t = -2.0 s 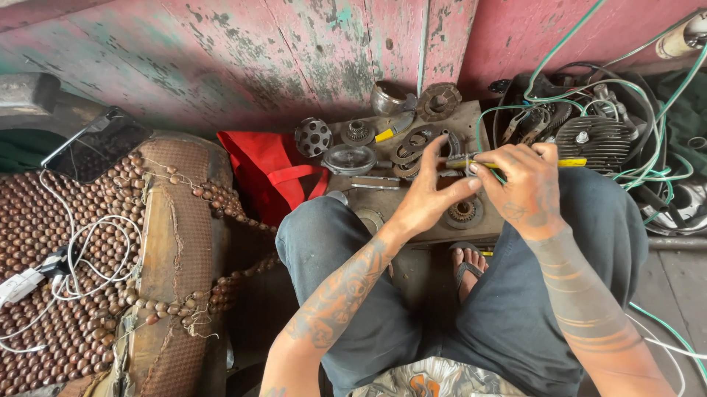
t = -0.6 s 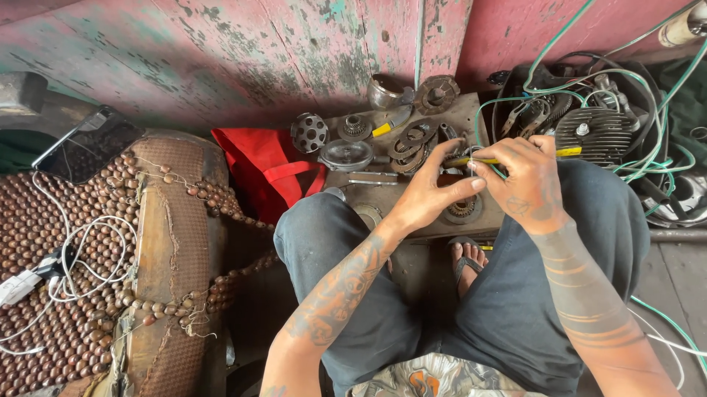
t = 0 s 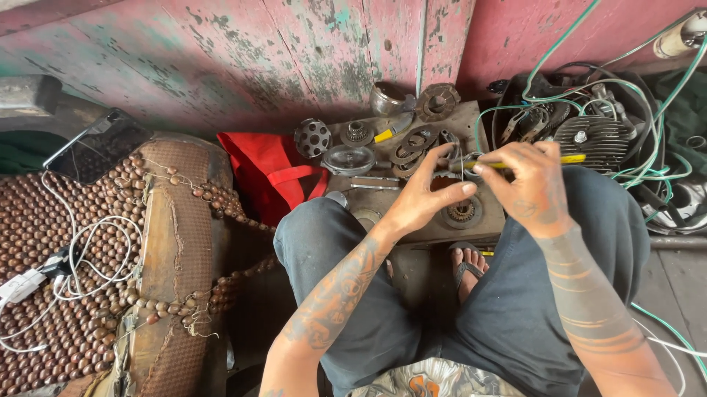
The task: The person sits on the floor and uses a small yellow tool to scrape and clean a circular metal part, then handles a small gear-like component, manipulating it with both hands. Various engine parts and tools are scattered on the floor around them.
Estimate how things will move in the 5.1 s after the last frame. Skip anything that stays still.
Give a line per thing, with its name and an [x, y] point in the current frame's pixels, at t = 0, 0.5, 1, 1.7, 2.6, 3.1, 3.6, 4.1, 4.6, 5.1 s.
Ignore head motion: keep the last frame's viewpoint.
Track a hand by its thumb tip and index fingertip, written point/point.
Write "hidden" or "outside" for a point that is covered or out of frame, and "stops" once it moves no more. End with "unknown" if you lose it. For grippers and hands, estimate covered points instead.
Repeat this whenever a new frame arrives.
thin yellow scraping tool: [517, 163] [516, 173] [520, 172] [511, 163] [446, 168] [451, 152] [460, 148] [470, 152] [477, 159] [479, 160]
thin metal piston ring: [462, 165] [464, 175] [466, 174] [456, 171] [406, 159] [415, 153] [422, 154] [433, 156] [436, 162] [433, 167]
left hand: [473, 189]/[454, 144] [483, 208]/[452, 139] [483, 220]/[453, 133] [466, 211]/[453, 127] [410, 187]/[398, 124] [409, 177]/[404, 118] [413, 178]/[414, 123] [414, 175]/[430, 129] [418, 186]/[441, 139] [422, 180]/[430, 133]
right hand: [475, 164]/[479, 163] [476, 172]/[477, 168] [476, 175]/[476, 172] [467, 169]/[468, 170] [416, 174]/[422, 180] [419, 158]/[428, 162] [424, 162]/[436, 164] [433, 162]/[436, 158] [432, 170]/[440, 167] [438, 171]/[443, 168]

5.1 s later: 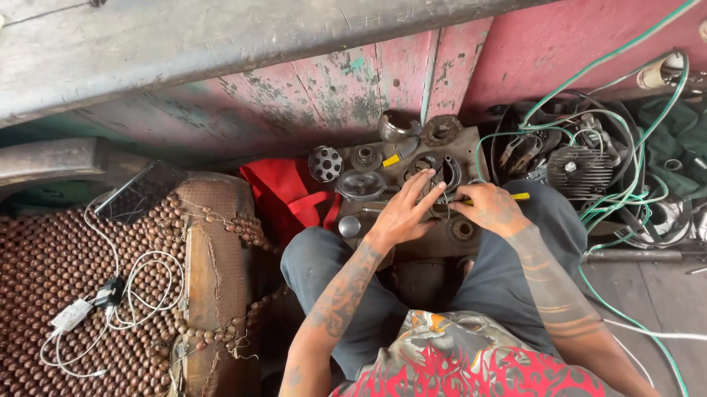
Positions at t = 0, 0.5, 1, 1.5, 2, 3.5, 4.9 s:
thin yellow scraping tool: [486, 200] [485, 200] [486, 188] [489, 192] [498, 183] [479, 161] [481, 186]
thin metal piston ring: [446, 206] [441, 199] [446, 203] [451, 208] [449, 207] [451, 176] [443, 185]
left hand: [436, 217]/[446, 184] [437, 217]/[436, 177] [441, 224]/[442, 180] [447, 232]/[450, 185] [453, 236]/[443, 178] [463, 188]/[449, 146] [452, 215]/[434, 157]
right hand: [450, 208]/[454, 204] [453, 204]/[456, 204] [453, 198]/[456, 194] [457, 202]/[459, 198] [462, 191]/[468, 192] [451, 167]/[452, 168] [456, 192]/[459, 189]

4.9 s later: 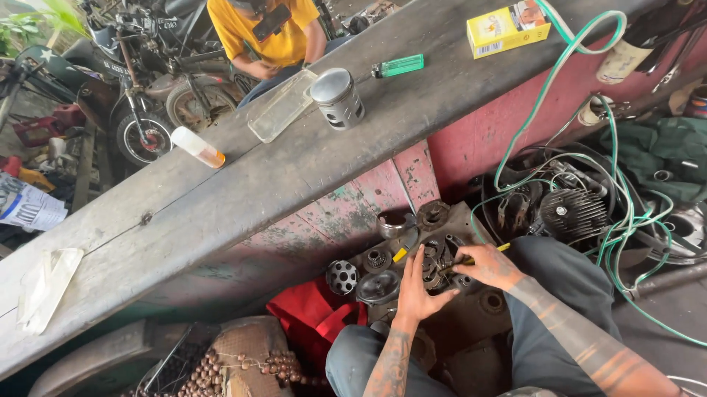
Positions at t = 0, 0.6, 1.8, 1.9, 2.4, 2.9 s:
right hand: [455, 270]/[457, 266] [445, 275]/[446, 272] [444, 275]/[452, 277] [443, 276]/[453, 277] [452, 276]/[457, 279] [460, 277]/[461, 282]

